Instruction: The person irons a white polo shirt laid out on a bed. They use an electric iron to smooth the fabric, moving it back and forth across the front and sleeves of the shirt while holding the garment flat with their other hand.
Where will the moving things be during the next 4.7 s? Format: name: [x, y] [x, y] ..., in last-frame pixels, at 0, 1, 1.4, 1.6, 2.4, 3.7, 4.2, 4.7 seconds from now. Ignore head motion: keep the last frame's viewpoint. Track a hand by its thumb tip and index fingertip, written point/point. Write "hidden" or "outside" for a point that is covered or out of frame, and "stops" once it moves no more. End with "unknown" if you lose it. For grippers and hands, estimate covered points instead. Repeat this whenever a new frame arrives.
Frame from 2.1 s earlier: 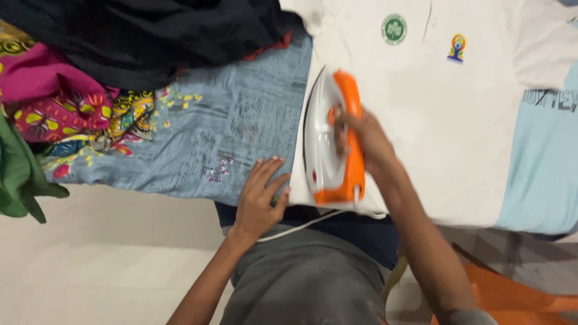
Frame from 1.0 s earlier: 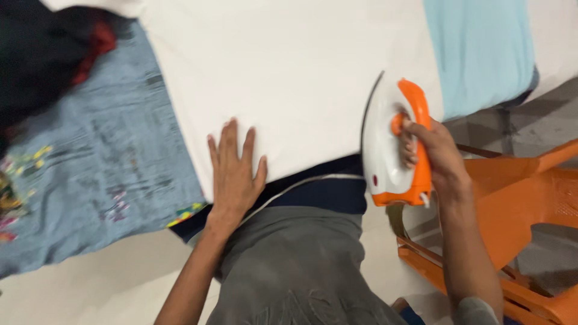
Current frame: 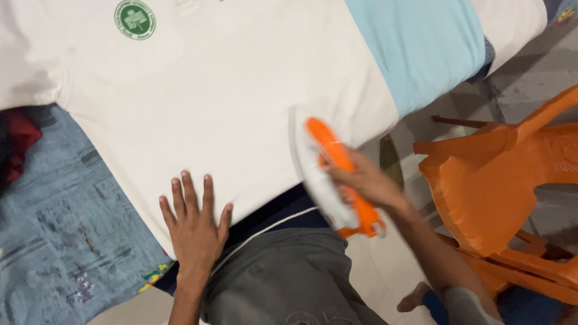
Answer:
orange and white electric iron: [334, 173] [344, 160] [425, 150] [379, 145] [372, 134] [405, 126] [384, 194] [417, 137]
left hand: [230, 204]/[207, 174] [223, 205]/[202, 176] [221, 208]/[190, 180] [216, 219]/[175, 187] [189, 244]/[159, 203] [195, 241]/[151, 207] [279, 213]/[255, 166] [288, 193]/[294, 151]
right hand: [327, 167]/[323, 161] [345, 163]/[351, 125] [432, 155]/[428, 115] [404, 159]/[373, 118] [382, 153]/[343, 129] [412, 151]/[390, 118] [393, 189]/[412, 162] [429, 134]/[460, 104]

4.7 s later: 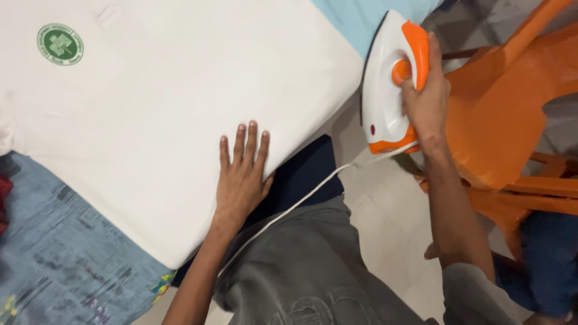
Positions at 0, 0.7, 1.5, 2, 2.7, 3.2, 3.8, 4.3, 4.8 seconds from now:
orange and white electric iron: [395, 86] [360, 91] [240, 178] [329, 79] [222, 151] [328, 64] [263, 143] [363, 71] [203, 101]
left hand: [273, 177]/[265, 133] [272, 179]/[266, 131] [198, 244]/[151, 216] [188, 248]/[148, 214] [149, 205]/[113, 183] [145, 207]/[110, 185] [222, 176]/[179, 152] [192, 223]/[149, 205] [139, 148]/[92, 130]
right hand: [407, 78]/[433, 35] [369, 84]/[372, 32] [240, 197]/[201, 159] [329, 68]/[320, 17] [191, 162]/[165, 115] [308, 37]/outside [249, 139]/[235, 92] [352, 52]/[349, 2] [167, 91]/[141, 49]

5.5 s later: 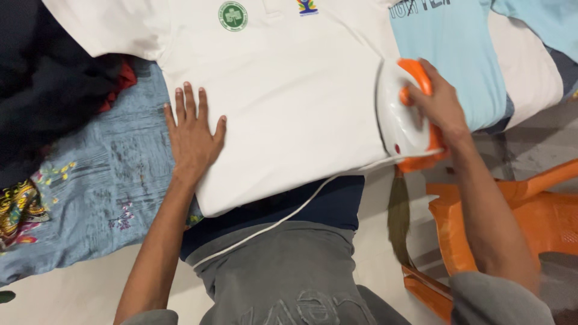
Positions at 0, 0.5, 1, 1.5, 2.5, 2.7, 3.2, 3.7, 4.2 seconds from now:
orange and white electric iron: [409, 115] [395, 106] [394, 69] [440, 171] [185, 2] outside [220, 14] outside outside
left hand: [223, 119]/[199, 88] [226, 116]/[201, 85] [226, 120]/[203, 88] [225, 150]/[203, 118] [215, 193]/[190, 164] stops
right hand: [411, 88]/[423, 58] [394, 87]/[404, 52] [398, 39]/[406, 8] [440, 157]/[453, 125] outside outside outside outside outside

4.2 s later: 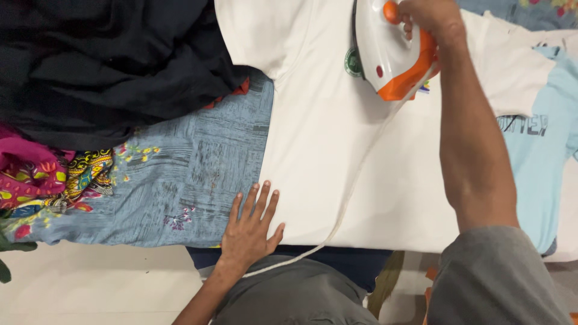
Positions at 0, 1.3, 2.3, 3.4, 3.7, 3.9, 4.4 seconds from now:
orange and white electric iron: [396, 41] [333, 141] [297, 245] [396, 283] [481, 312] [476, 302] [461, 251]
left hand: [281, 224]/[276, 191] [282, 224]/[271, 190] [258, 272]/[239, 259] [250, 281]/[246, 271] [253, 324]/[259, 291] [289, 284]/[295, 261] [331, 223]/[331, 188]
right hand: [398, 12]/[401, 14] [329, 123]/[339, 79] [289, 232]/[306, 185] [396, 269]/[424, 233] [489, 308]/[516, 283] [478, 300]/[499, 269] [466, 234]/[482, 214]

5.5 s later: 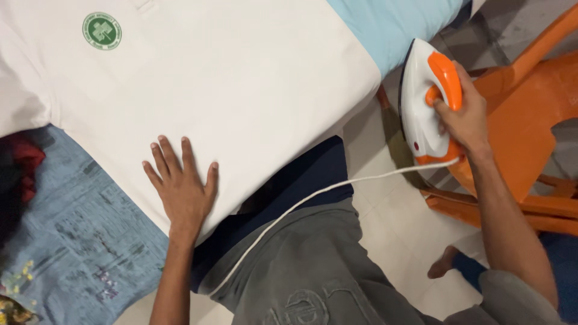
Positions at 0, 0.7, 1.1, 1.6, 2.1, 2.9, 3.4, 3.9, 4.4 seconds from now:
orange and white electric iron: [432, 104] [260, 137] [279, 128] [353, 80] [354, 89] [324, 101] [364, 78] [279, 117] [284, 100]
left hand: [215, 164]/[184, 139] [233, 218]/[193, 195] [232, 220]/[194, 198] [224, 218]/[201, 197] [269, 210]/[248, 191] [218, 221]/[163, 191] [213, 231]/[169, 190] [222, 213]/[173, 184] [223, 217]/[173, 182]
right hand: [438, 101]/[452, 62] [271, 154]/[232, 148] [289, 152]/[246, 141] [380, 87]/[333, 81] [367, 100]/[379, 91] [333, 110]/[345, 97] [373, 88]/[374, 74] [286, 127]/[288, 111] [287, 101]/[293, 85]

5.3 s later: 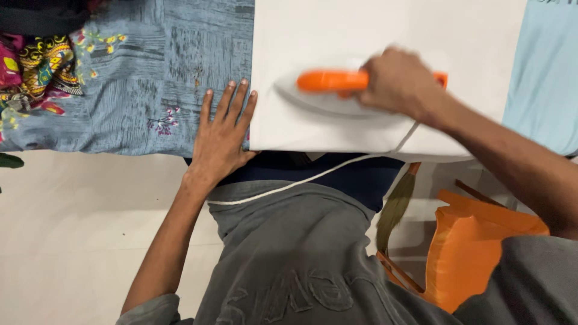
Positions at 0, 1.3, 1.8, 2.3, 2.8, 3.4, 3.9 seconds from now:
orange and white electric iron: [357, 86] [458, 144] [498, 84] [496, 171] [517, 95] [517, 102] [530, 68]
left hand: [259, 154]/[254, 94] [258, 160]/[255, 103] [254, 161]/[251, 103] [255, 155]/[250, 100] [252, 156]/[250, 100] [262, 129]/[247, 77] [269, 96]/[253, 52]
right hand: [355, 97]/[368, 87] [463, 157]/[470, 155] [507, 75]/[513, 94] [507, 168]/[501, 177] [538, 69]/[548, 76] [535, 87]/[539, 93] [556, 43]/[562, 57]

